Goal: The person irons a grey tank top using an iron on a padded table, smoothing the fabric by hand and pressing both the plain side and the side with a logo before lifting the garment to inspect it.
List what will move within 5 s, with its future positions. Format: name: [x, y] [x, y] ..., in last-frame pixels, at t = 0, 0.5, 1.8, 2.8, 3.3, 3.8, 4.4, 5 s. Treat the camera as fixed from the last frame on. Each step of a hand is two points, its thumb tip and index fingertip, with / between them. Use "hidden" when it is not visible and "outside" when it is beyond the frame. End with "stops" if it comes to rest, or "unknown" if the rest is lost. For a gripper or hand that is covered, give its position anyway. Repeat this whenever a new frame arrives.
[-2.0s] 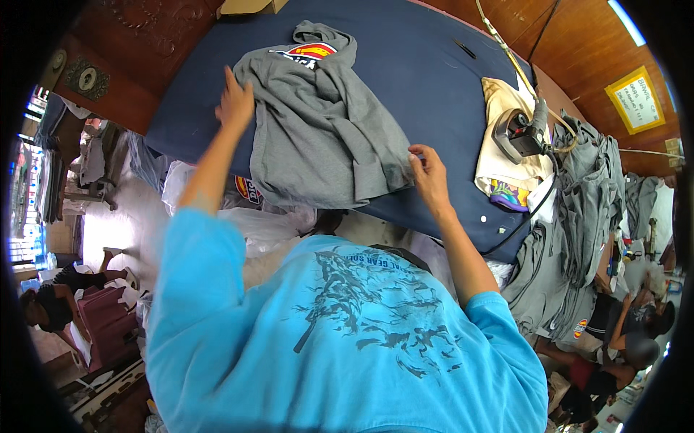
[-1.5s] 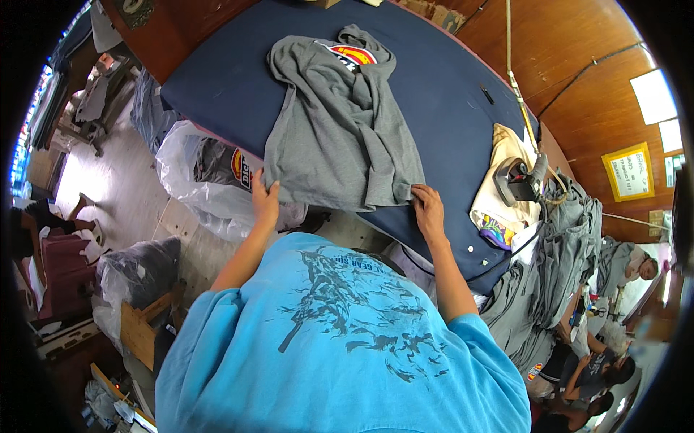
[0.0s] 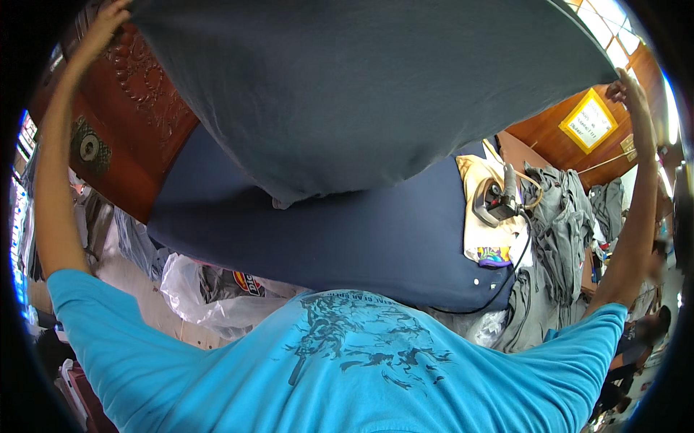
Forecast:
grey Dickies tank top: [352, 87] [331, 127] [513, 380] [399, 293] [358, 196] [358, 182] [370, 214] [356, 216]
left hand: [126, 16]/[133, 1] outside [387, 374]/[405, 364] [134, 214]/[135, 175] [280, 115]/[282, 109] [289, 145]/[293, 132] [257, 250]/[246, 249] [246, 261]/[235, 258]
right hand: [621, 79]/[609, 70] outside [669, 281]/[665, 275] [597, 272]/[595, 254] [467, 141]/[468, 138] [431, 171]/[441, 158] [453, 272]/[456, 273] [452, 291]/[464, 284]

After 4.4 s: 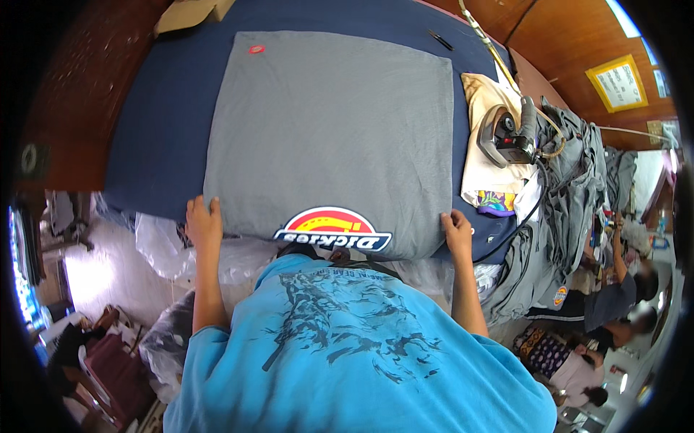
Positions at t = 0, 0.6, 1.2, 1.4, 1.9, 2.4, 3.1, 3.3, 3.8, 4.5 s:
grey Dickies tank top: [334, 146] [311, 154] [240, 99] stops
steam iron: [507, 135] [507, 135] [507, 135] [510, 141] [494, 119] [278, 68] [264, 42] [279, 45] [279, 60] [303, 53]
left hand: [210, 196]/[200, 196] [200, 211]/[189, 209] [239, 82]/[231, 64] [251, 70]/[247, 53] [113, 166]/[281, 47] [275, 132]/[280, 114] [217, 104]/[214, 98] [240, 58]/[240, 45] [239, 58]/[248, 45] [245, 47]/[241, 46]
right hand: [445, 211]/[448, 210] [442, 234]/[456, 227] [455, 139]/[478, 127] [515, 125]/[538, 116] [497, 105]/[506, 87] [267, 53]/[282, 38] [240, 22]/[264, 17] [255, 28]/[279, 22] [259, 42]/[281, 37] [284, 36]/[310, 37]

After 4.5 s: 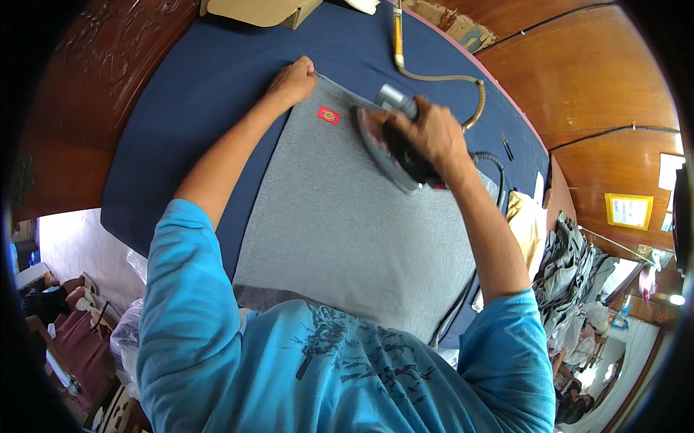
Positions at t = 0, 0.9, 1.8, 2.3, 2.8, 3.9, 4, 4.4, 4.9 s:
steam iron: [399, 146] [329, 134] [329, 232] [436, 204] [475, 212] [448, 173] [468, 187] [475, 226] [428, 317]
left hand: [314, 78]/[307, 73] [236, 173]/[231, 165] [224, 297]/[213, 284] [334, 158]/[333, 131] [307, 98]/[304, 70] [383, 213]/[392, 207] [408, 281]/[417, 277] [423, 349]/[438, 345] [342, 326]/[348, 320]
right hand: [388, 117]/[409, 122] [303, 114]/[322, 94] [318, 233]/[332, 202] [438, 176]/[452, 166] [483, 192]/[494, 182] [441, 152]/[452, 131] [467, 166]/[478, 146] [480, 214]/[488, 196] [433, 323]/[443, 301]

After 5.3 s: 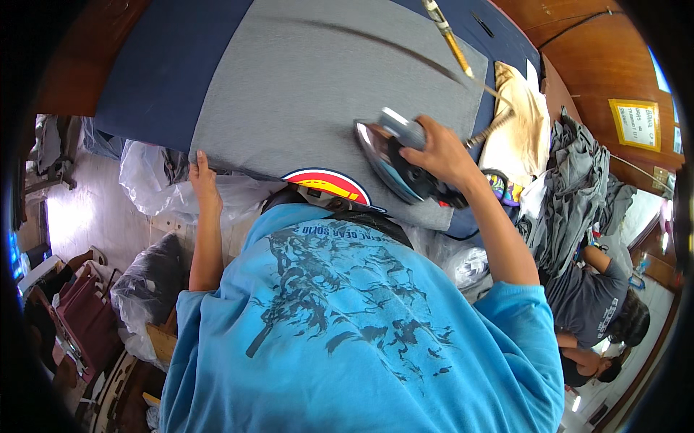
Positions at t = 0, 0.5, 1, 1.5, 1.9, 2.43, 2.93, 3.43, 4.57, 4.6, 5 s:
steam iron: [403, 162] [249, 121] [360, 126] [473, 144] [469, 70] [466, 39] [405, 7] outside [463, 42] [457, 36] [452, 78]
left hand: [199, 155]/[197, 155] [196, 154]/[198, 151] [190, 155]/[193, 152] [223, 87]/[213, 67] [302, 4]/outside outside outside outside [368, 29]/[374, 9] [367, 28]/[373, 9] [388, 22]/[403, 11]
right hand: [406, 152]/[416, 128] [236, 118]/[241, 92] [360, 125]/[371, 104] [487, 125]/[494, 129] [475, 42]/[489, 60] [460, 26]/[470, 30] [392, 1]/[403, 1] outside [461, 37]/[469, 37] [455, 31]/[464, 30] [435, 78]/[449, 78]

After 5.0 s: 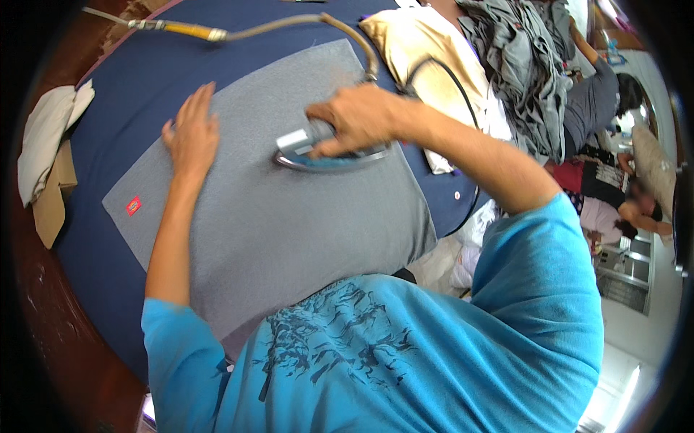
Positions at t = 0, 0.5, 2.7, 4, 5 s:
grey Dickies tank top: [287, 200] [287, 200] [178, 175] [123, 57] [263, 160]
steam iron: [331, 146] [424, 233] [468, 110] stops
left hand: [218, 117]/[215, 89] [343, 68]/[339, 47] unknown
right hand: [316, 155]/[325, 125] [437, 231]/[446, 212] [371, 61]/[345, 40] unknown

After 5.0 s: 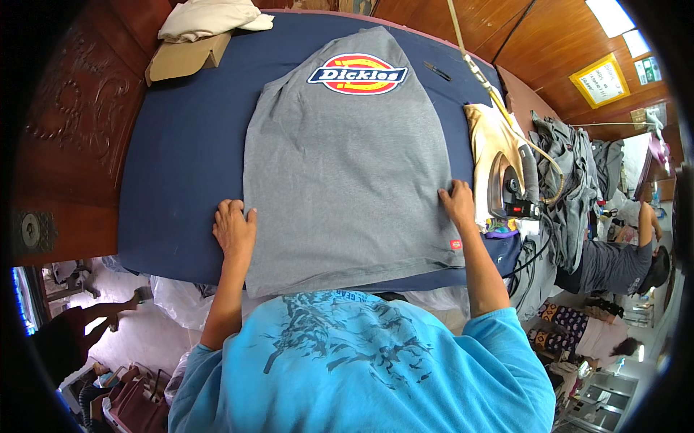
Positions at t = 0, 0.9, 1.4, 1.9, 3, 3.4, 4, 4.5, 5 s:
grey Dickies tank top: [349, 168] [344, 212] [355, 188] [352, 176] [353, 189] [351, 189] [352, 212] [347, 196] [347, 195]
left hand: [251, 212]/[240, 207] [233, 309]/[231, 313] [302, 102]/[289, 84] [290, 68]/[302, 75] [256, 175]/[247, 174] [239, 171]/[228, 168] [229, 269]/[219, 264] [280, 131]/[275, 114] [301, 79]/[284, 83]
right hand: [444, 188]/[454, 183] [442, 300]/[443, 297] [443, 147]/[444, 143] [427, 78]/[423, 82] [443, 190]/[447, 186] [452, 189]/[458, 168] [460, 265]/[466, 252] [438, 167]/[439, 160] [415, 96]/[429, 102]

